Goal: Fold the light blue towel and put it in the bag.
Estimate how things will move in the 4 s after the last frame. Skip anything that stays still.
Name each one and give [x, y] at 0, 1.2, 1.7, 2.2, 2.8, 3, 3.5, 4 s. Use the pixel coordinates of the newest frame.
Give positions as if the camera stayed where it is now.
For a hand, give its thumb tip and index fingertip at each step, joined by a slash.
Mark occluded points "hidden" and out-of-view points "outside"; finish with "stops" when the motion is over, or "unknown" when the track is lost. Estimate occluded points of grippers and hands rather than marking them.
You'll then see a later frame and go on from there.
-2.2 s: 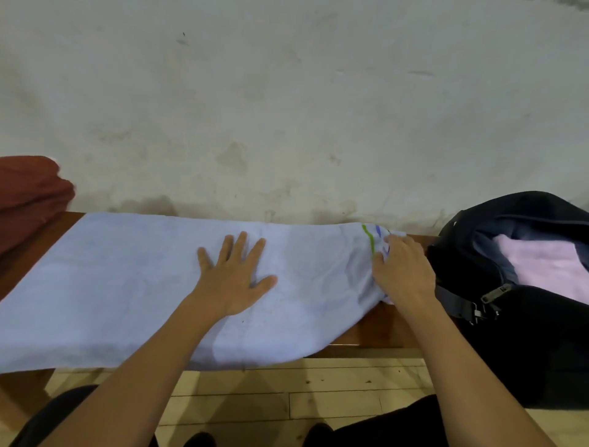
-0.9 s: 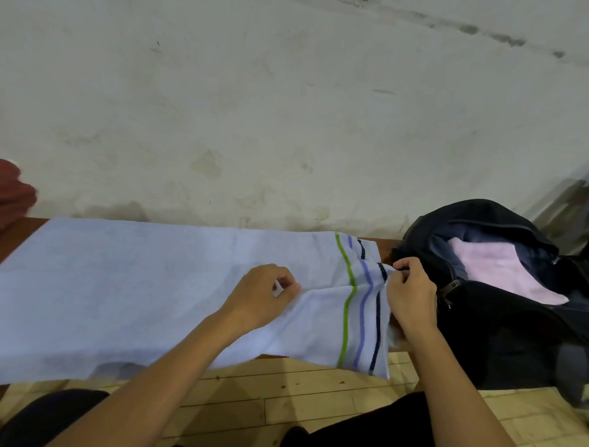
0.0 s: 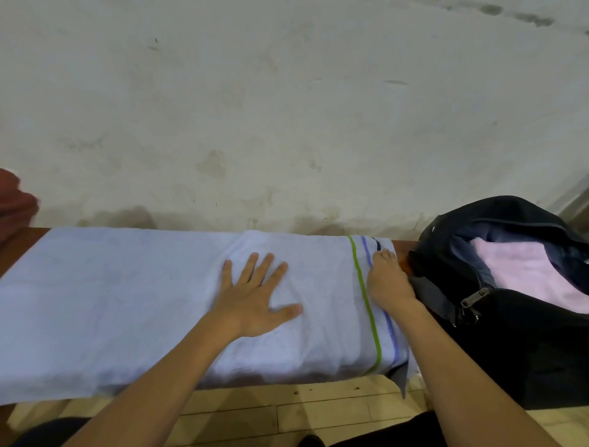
light blue striped towel: [202, 304] [204, 304] [205, 304] [207, 304] [227, 307] stops
left hand: [300, 306]/[285, 259] [286, 294]/[272, 254] [287, 293]/[275, 254] [292, 296]/[283, 257] [161, 266]/[128, 239] [123, 270]/[90, 247] [182, 282]/[159, 249] [231, 286]/[203, 290]
right hand: [379, 268]/[380, 255] [393, 261]/[392, 254] [387, 264]/[386, 257] [364, 244]/[371, 240] [287, 267]/[301, 241] [269, 268]/[283, 240] [251, 274]/[262, 245] [273, 262]/[254, 243]

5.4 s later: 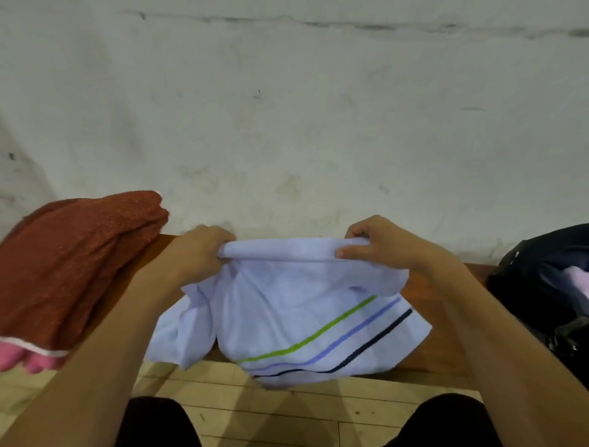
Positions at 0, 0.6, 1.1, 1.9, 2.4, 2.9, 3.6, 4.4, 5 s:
light blue striped towel: [294, 309] [315, 185] [308, 299] [303, 328] [305, 332] stops
left hand: [225, 254]/[229, 258] [211, 159]/[220, 163] [223, 329]/[233, 333] [224, 282]/[209, 269] [252, 278]/[249, 293] [249, 286]/[249, 299] [243, 278]/[253, 282] [238, 275]/[233, 277] [228, 279]/[227, 280]
right hand: [334, 250]/[354, 254] [419, 142]/[400, 139] [379, 327]/[385, 333] [359, 282]/[362, 267] [372, 274]/[370, 278] [352, 276]/[359, 279] [359, 270]/[358, 282] [381, 271]/[380, 282] [379, 266]/[380, 270]

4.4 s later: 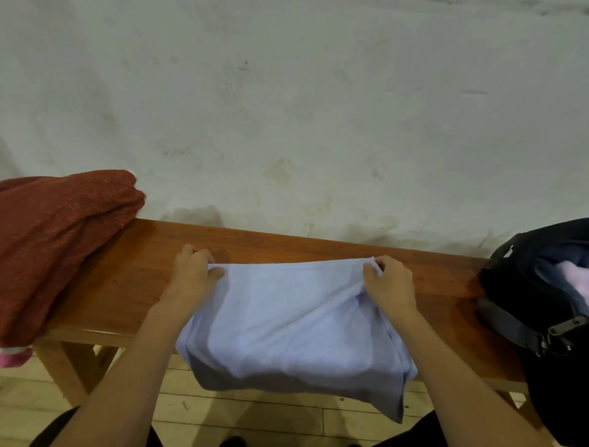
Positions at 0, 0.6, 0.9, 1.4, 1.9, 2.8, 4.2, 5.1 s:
light blue striped towel: [294, 328] [292, 329] [292, 330] [292, 330] [293, 324] [292, 146] [305, 247] [297, 284]
left hand: [219, 265]/[214, 267] [209, 268]/[207, 270] [207, 269]/[207, 270] [204, 270]/[203, 270] [199, 249]/[203, 243] [140, 60]/[147, 63] [200, 211]/[205, 218] [209, 255]/[210, 265]
right hand: [372, 263]/[370, 274] [370, 258]/[371, 261] [371, 264]/[368, 266] [369, 271]/[374, 275] [379, 256]/[381, 260] [450, 99]/[444, 84] [406, 221]/[411, 236] [389, 268]/[377, 274]

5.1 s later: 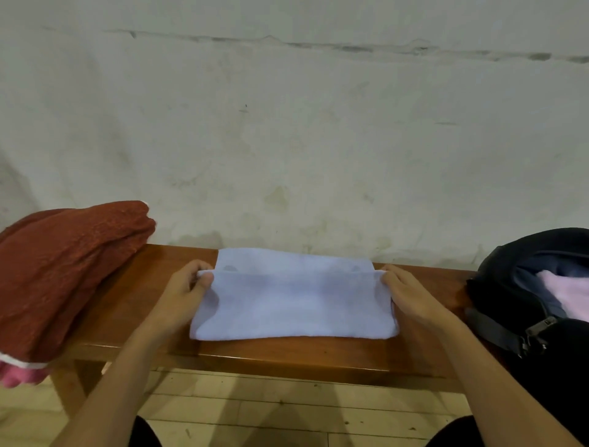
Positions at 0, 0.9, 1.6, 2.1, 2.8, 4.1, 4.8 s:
light blue striped towel: [294, 297] [295, 315] [299, 330] [299, 331] [304, 326] [296, 317] [296, 289]
left hand: [215, 272]/[216, 281] [213, 278]/[218, 283] [217, 278]/[219, 284] [219, 279]/[221, 283] [225, 271]/[224, 276] [210, 266]/[212, 269] [213, 318]/[217, 314]
right hand: [379, 280]/[368, 286] [381, 277]/[377, 282] [384, 283]/[384, 296] [379, 292]/[381, 298] [383, 280]/[387, 287] [380, 279]/[381, 282] [391, 324]/[386, 323]

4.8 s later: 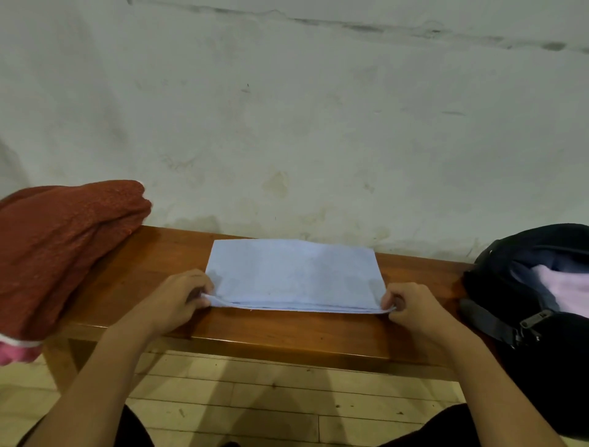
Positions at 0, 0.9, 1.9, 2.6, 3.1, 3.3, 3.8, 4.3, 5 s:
left hand: [210, 302]/[214, 298] [274, 304]/[270, 298] [256, 312]/[250, 302] [227, 303]/[229, 301] [229, 317]/[229, 301] [228, 315]/[227, 310] [234, 321]/[230, 317] [235, 322]/[228, 316] [261, 312]/[262, 312]
right hand: [388, 313]/[383, 312] [337, 308]/[337, 308] [354, 320]/[349, 323] [257, 307]/[256, 298] [260, 304]/[259, 302] [262, 308]/[262, 308] [273, 320]/[276, 320] [281, 322]/[287, 320] [277, 311]/[275, 315]

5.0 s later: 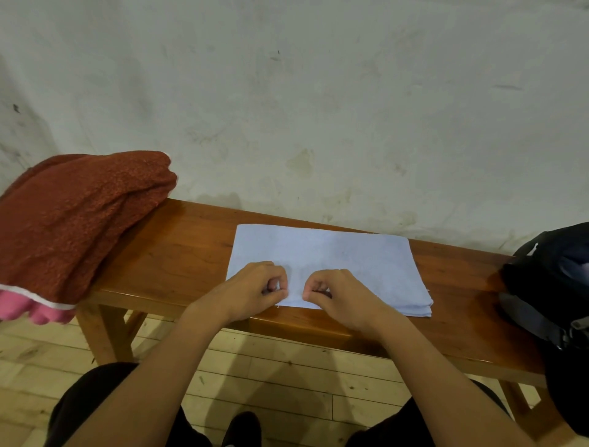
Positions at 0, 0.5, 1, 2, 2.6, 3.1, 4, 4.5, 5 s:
light blue striped towel: [327, 264] [326, 265] [326, 270] [323, 273] [323, 273] [319, 274] [308, 276] [307, 274] [315, 277]
left hand: [286, 292]/[287, 291] [287, 292]/[285, 293] [307, 304]/[302, 299] [325, 272]/[317, 236] [261, 256]/[240, 237] [257, 248]/[241, 247] [294, 229]/[286, 201] [344, 252]/[344, 217] [338, 232]/[338, 220]
right hand: [303, 292]/[301, 295] [320, 312]/[329, 320] [361, 319]/[362, 319] [337, 268]/[346, 240] [351, 261]/[371, 240] [307, 264]/[322, 237] [325, 257]/[325, 235] [330, 268]/[335, 244] [358, 250]/[365, 243]

